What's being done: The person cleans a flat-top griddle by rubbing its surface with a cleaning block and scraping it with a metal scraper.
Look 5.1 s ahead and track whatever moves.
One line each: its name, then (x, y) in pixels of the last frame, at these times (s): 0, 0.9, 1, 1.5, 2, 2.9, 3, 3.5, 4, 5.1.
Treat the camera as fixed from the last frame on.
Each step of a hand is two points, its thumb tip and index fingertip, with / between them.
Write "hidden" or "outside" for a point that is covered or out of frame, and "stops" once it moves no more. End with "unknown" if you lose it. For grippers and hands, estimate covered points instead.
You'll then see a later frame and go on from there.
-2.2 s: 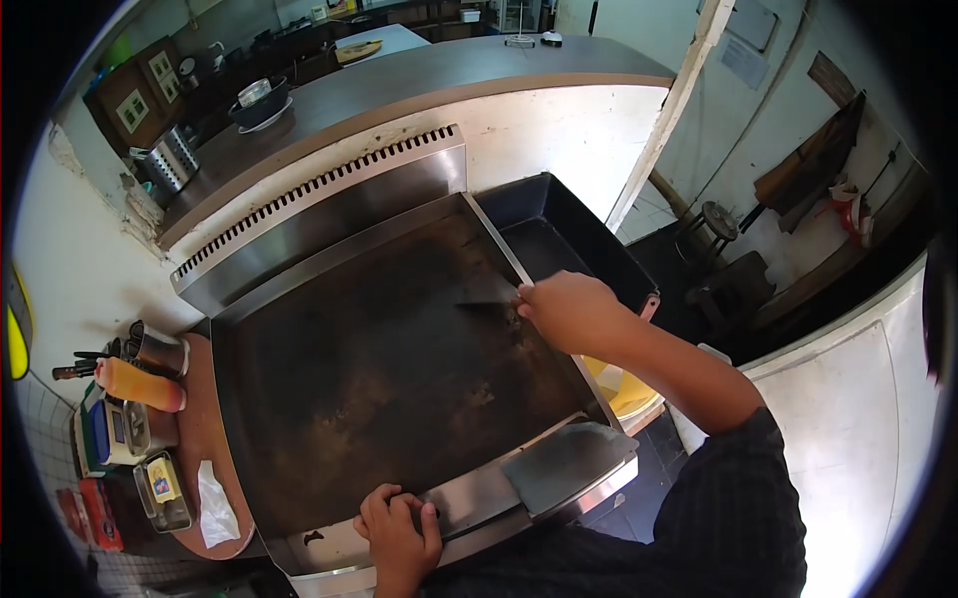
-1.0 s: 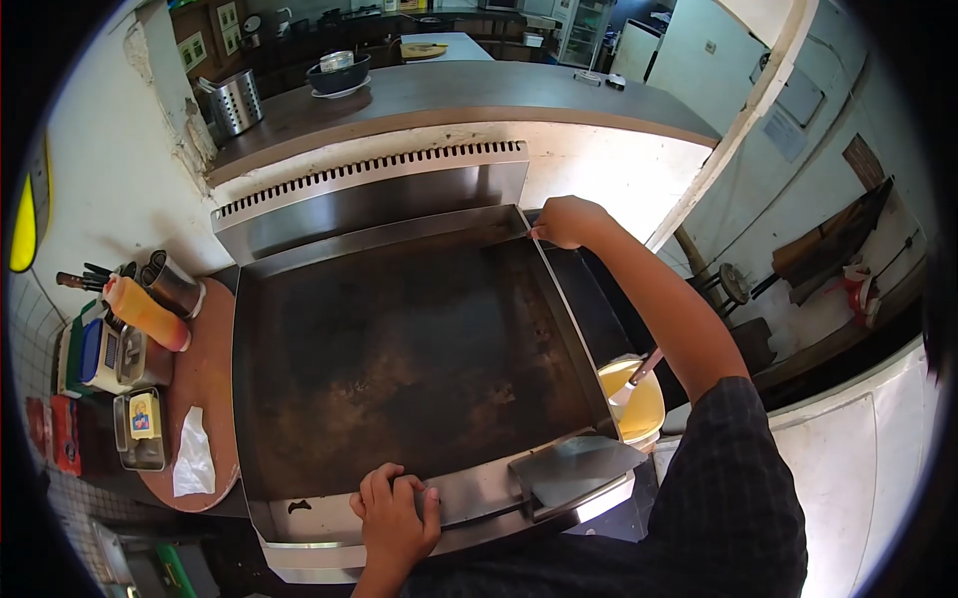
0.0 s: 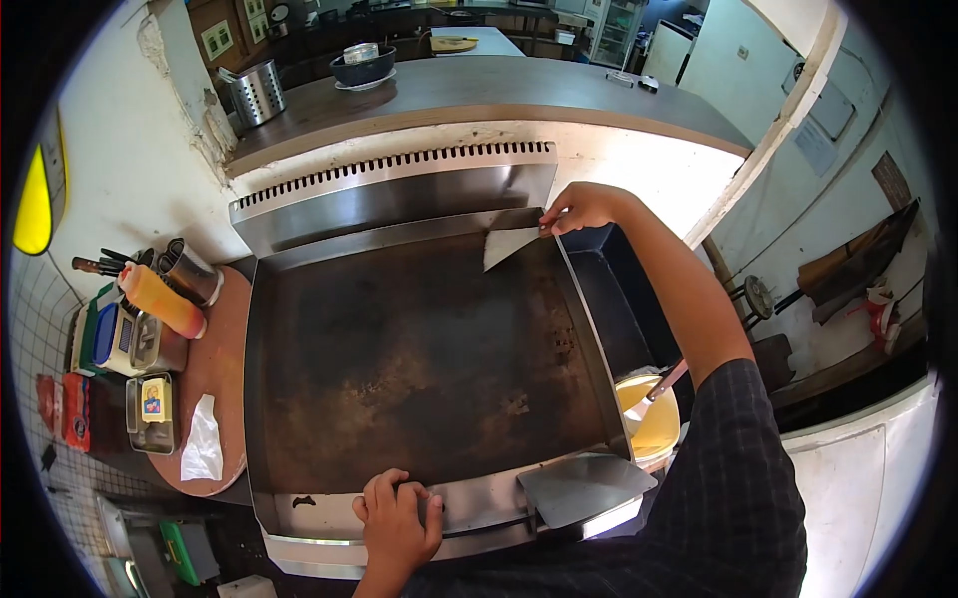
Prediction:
metal scraper with wooden handle: (527, 236) (375, 251) (359, 254) (293, 261) (249, 261) (251, 246) (244, 253) (231, 306) (226, 437) (316, 552)
small gray cleaning block: (422, 510) (323, 521) (308, 521) (305, 521) (306, 522) (305, 521) (306, 521) (300, 527) hidden hidden
left hand: (435, 505)/(420, 497) (340, 514)/(328, 507) (317, 510)/(307, 506) (310, 507)/(303, 509) (310, 508)/(301, 508) (308, 507)/(301, 511) (308, 507)/(299, 510) (304, 511)/(297, 513) (255, 536)/(270, 529) (271, 560)/(277, 553)
right hand: (557, 233)/(545, 228) (396, 243)/(389, 239) (380, 245)/(374, 241) (306, 249)/(303, 246) (238, 237)/(241, 206) (244, 230)/(246, 223) (237, 242)/(238, 235) (242, 313)/(233, 305) (244, 446)/(224, 440) (361, 589)/(371, 576)

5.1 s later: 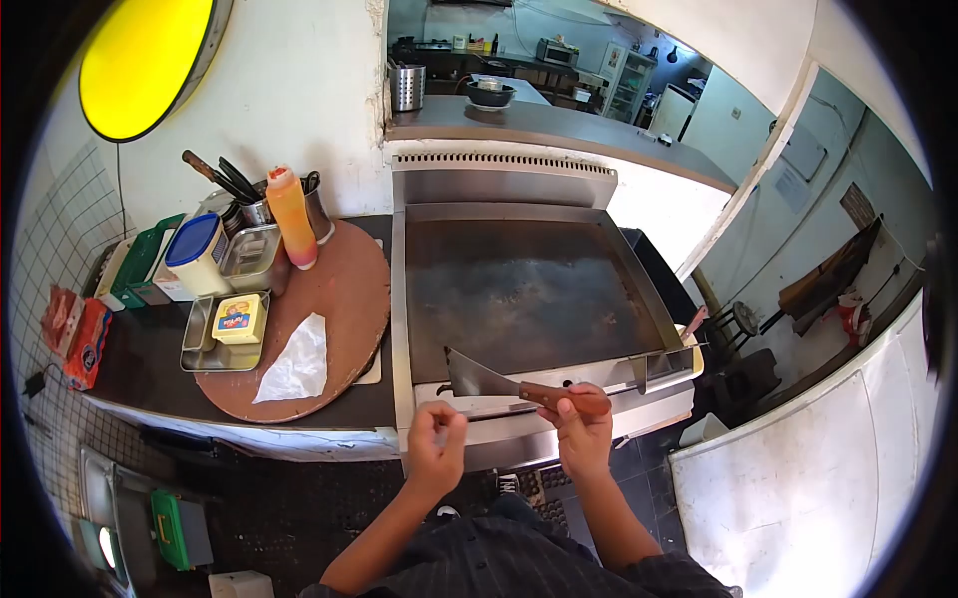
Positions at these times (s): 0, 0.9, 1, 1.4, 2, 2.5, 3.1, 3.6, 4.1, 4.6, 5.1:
metal scraper with wooden handle: (512, 387) (509, 349) (506, 341) (482, 344) (473, 349) (471, 339) (474, 314) (510, 307) (650, 321) (687, 304) (685, 315)
left hand: (450, 415)/(453, 410) (528, 396)/(532, 396) (516, 402)/(518, 397) (381, 384)/(399, 376) (381, 386)/(399, 377) (381, 385)/(399, 378) (382, 385)/(400, 377) (384, 382)/(403, 376) (480, 391)/(479, 381) (588, 376)/(588, 361) (577, 372)/(573, 358)
right hand: (557, 411)/(568, 393) (552, 357)/(535, 338) (549, 341)/(534, 324) (506, 323)/(495, 315) (495, 327)/(483, 322) (498, 321)/(487, 316) (500, 305)/(491, 297) (544, 298)/(541, 292) (668, 329)/(673, 333) (705, 308)/(708, 303) (656, 258)/(660, 257)

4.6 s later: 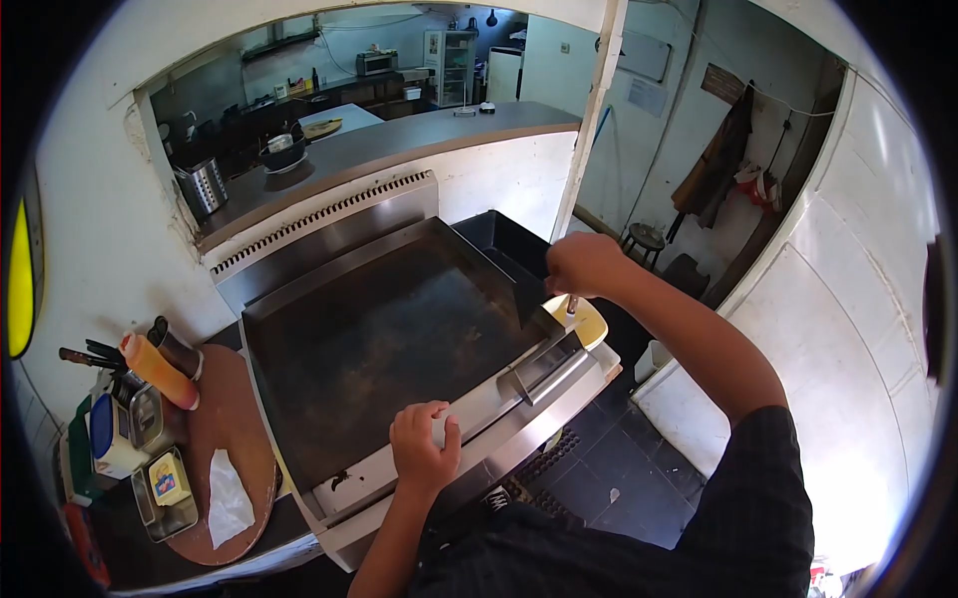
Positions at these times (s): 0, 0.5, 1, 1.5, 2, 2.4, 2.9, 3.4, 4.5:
metal scraper with wooden handle: (539, 292) (543, 303) (546, 314) (541, 332) (496, 293) (455, 250) (445, 217) (427, 208) (227, 304)
small gray cleaning block: (439, 431) (434, 428) (438, 427) (438, 428) (433, 427) (430, 425) (428, 425) (413, 439) (344, 475)
right hand: (561, 287)/(565, 279) (491, 252)/(497, 247) (554, 305)/(570, 292) (561, 320)/(577, 316) (514, 290)/(529, 291) (469, 250)/(482, 245) (447, 211)/(454, 198) (409, 196)/(417, 196) (219, 295)/(223, 286)

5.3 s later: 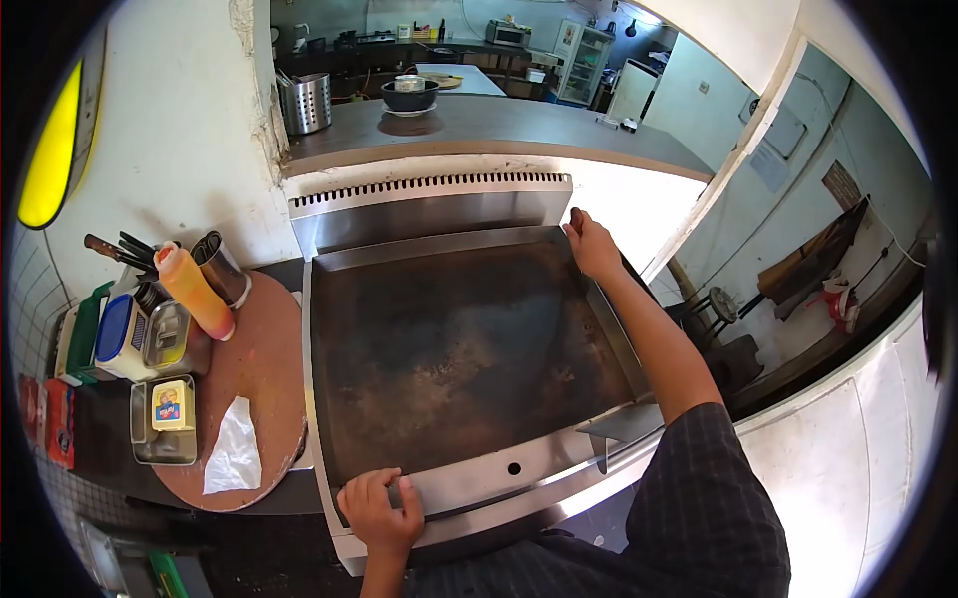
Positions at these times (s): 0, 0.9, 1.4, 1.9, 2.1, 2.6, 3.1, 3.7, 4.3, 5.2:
metal scraper with wooden handle: (578, 247) (275, 307) (541, 284) (546, 304) (437, 307) (298, 344) (614, 334) (511, 361) (287, 415) (536, 378)
small gray cleaning block: (395, 495) (401, 490) (403, 487) (402, 489) (405, 490) (408, 493) (412, 492) (413, 494) (416, 499) (422, 508)
right hand: (565, 228)/(571, 226) (276, 301)/(284, 293) (537, 261)/(545, 253) (542, 286)/(552, 283) (434, 297)/(449, 289) (300, 338)/(315, 327) (605, 317)/(613, 311) (504, 361)/(513, 351) (285, 428)/(297, 416) (534, 375)/(544, 370)

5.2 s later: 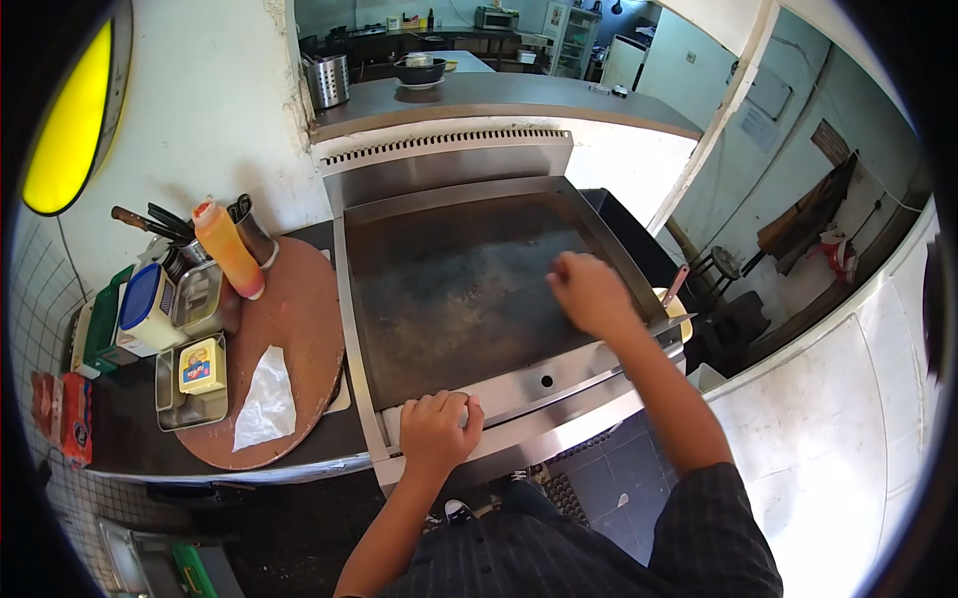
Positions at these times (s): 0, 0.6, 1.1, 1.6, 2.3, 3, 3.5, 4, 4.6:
metal scraper with wooden handle: (560, 284) (388, 301) (361, 229) (358, 242) (402, 409) (482, 390) (501, 403) (490, 355) (464, 361)
small gray cleaning block: (464, 417) (413, 418) (417, 416) hidden hidden hidden hidden hidden hidden
left hand: (468, 401)/(463, 405) (430, 404)/(425, 406) (420, 400)/(414, 399) unknown
right hand: (558, 280)/(566, 277) (379, 289)/(385, 286) (357, 233)/(350, 224) (355, 247)/(351, 241) (433, 412)/(414, 409) (529, 379)/(524, 365) (558, 422)/(553, 398) (536, 361)/(514, 343) (469, 341)/(489, 325)

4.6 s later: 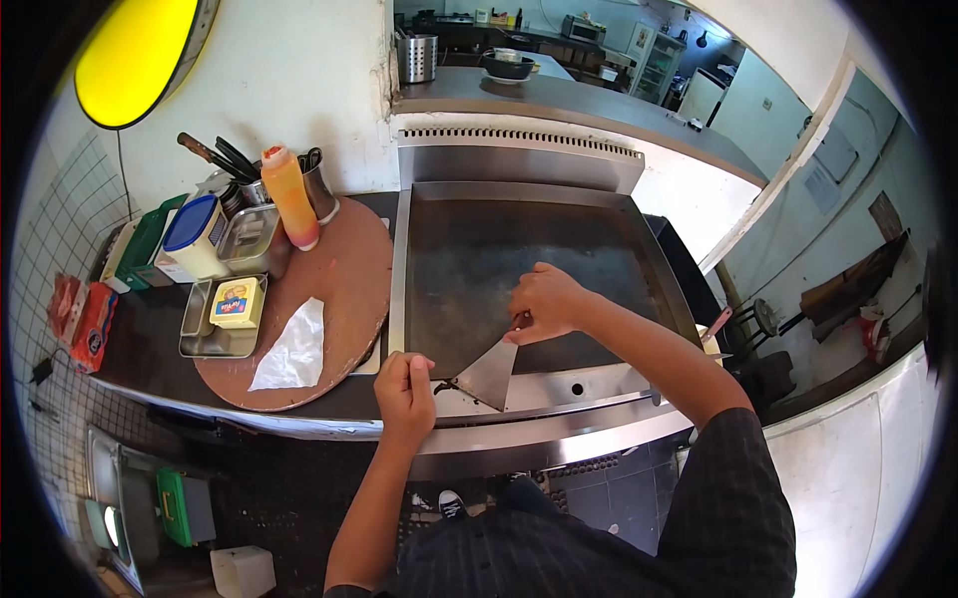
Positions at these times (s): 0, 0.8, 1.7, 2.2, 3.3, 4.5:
metal scraper with wooden handle: (503, 351) (494, 350) (491, 348) (478, 336) (512, 254) (704, 350)
right hand: (512, 333)/(535, 323) (500, 333)/(522, 323) (496, 334)/(520, 325) (483, 325)/(506, 318) (531, 269)/(546, 279) (723, 359)/(726, 355)

